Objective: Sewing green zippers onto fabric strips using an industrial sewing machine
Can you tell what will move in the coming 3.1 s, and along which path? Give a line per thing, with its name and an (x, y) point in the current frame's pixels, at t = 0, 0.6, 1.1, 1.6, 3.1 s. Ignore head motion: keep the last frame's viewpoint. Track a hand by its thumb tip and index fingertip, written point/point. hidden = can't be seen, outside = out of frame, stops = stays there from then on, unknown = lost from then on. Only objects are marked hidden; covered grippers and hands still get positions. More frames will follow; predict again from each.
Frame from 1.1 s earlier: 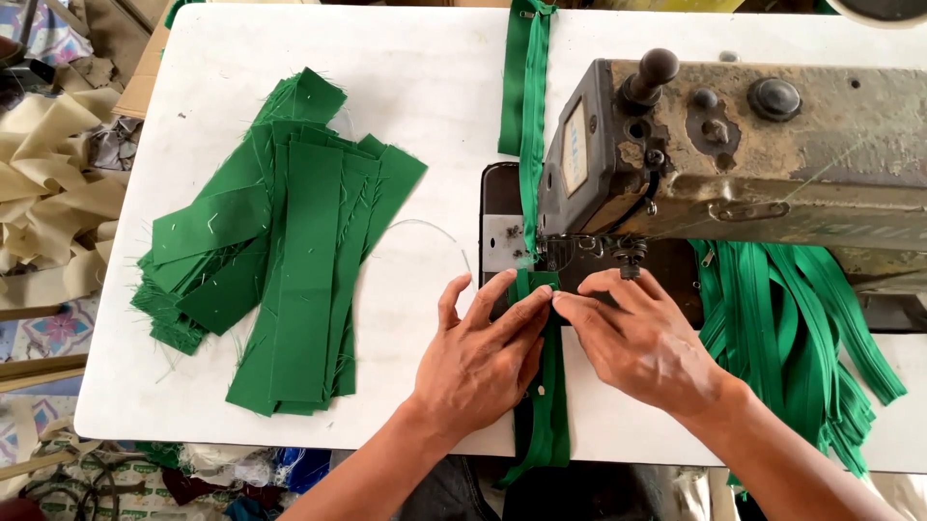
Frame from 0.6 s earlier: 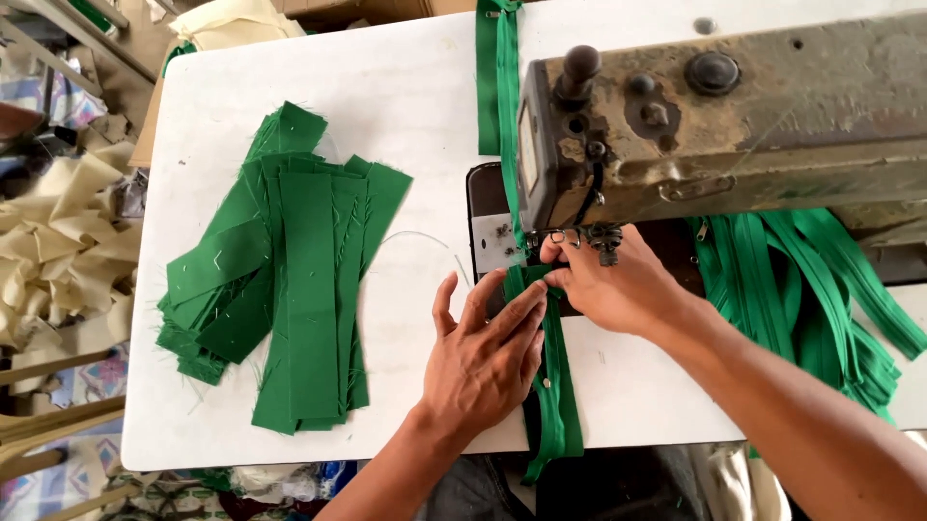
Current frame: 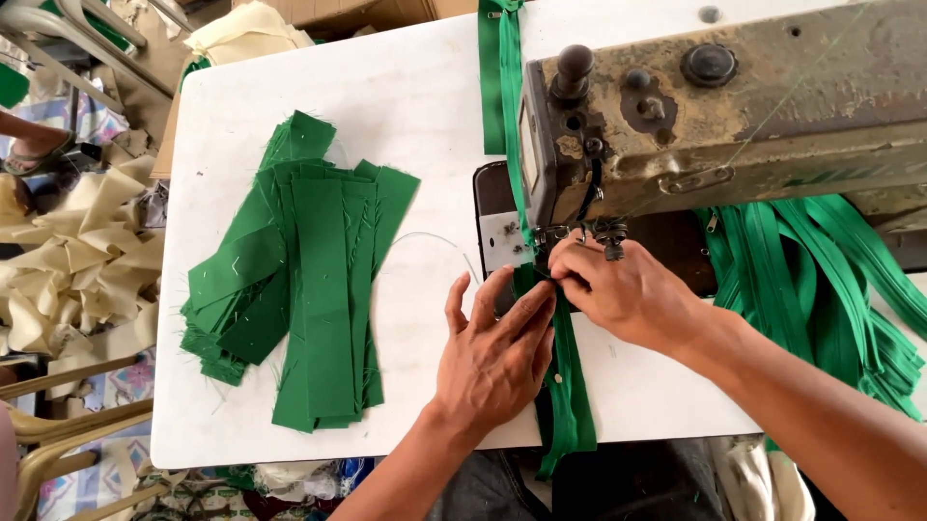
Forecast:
left hand: (549, 330)/(551, 298) (548, 329)/(551, 295) (549, 329)/(552, 298) (557, 329)/(556, 298) (537, 294)/(543, 258)
right hand: (566, 273)/(569, 275) (571, 278)/(561, 283) (575, 315)/(560, 303) (560, 387)/(565, 308) (535, 367)/(547, 267)

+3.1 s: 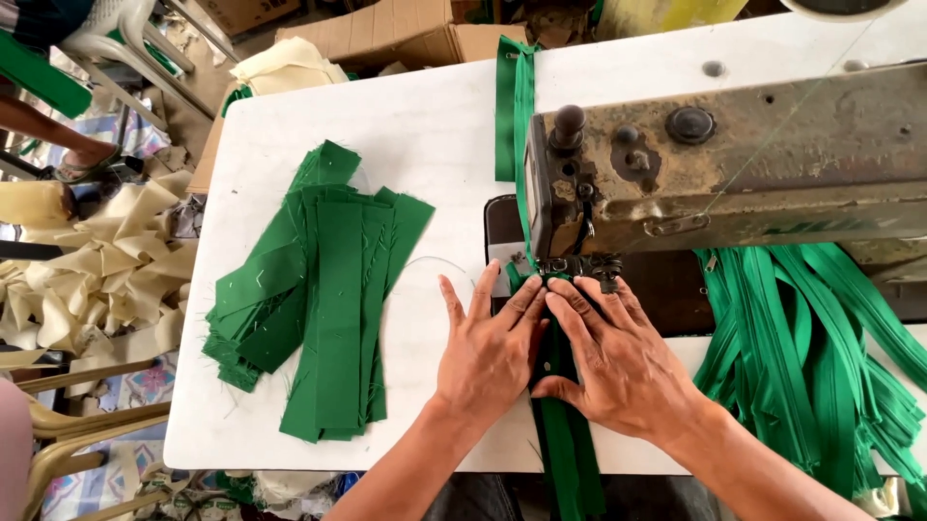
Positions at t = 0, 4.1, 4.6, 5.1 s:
green zipper with fabric strip: (559, 397) (568, 415) stops
left hand: (540, 321)/(547, 287) (594, 331)/(559, 298) (508, 381)/(504, 404) (640, 390)/(643, 395)

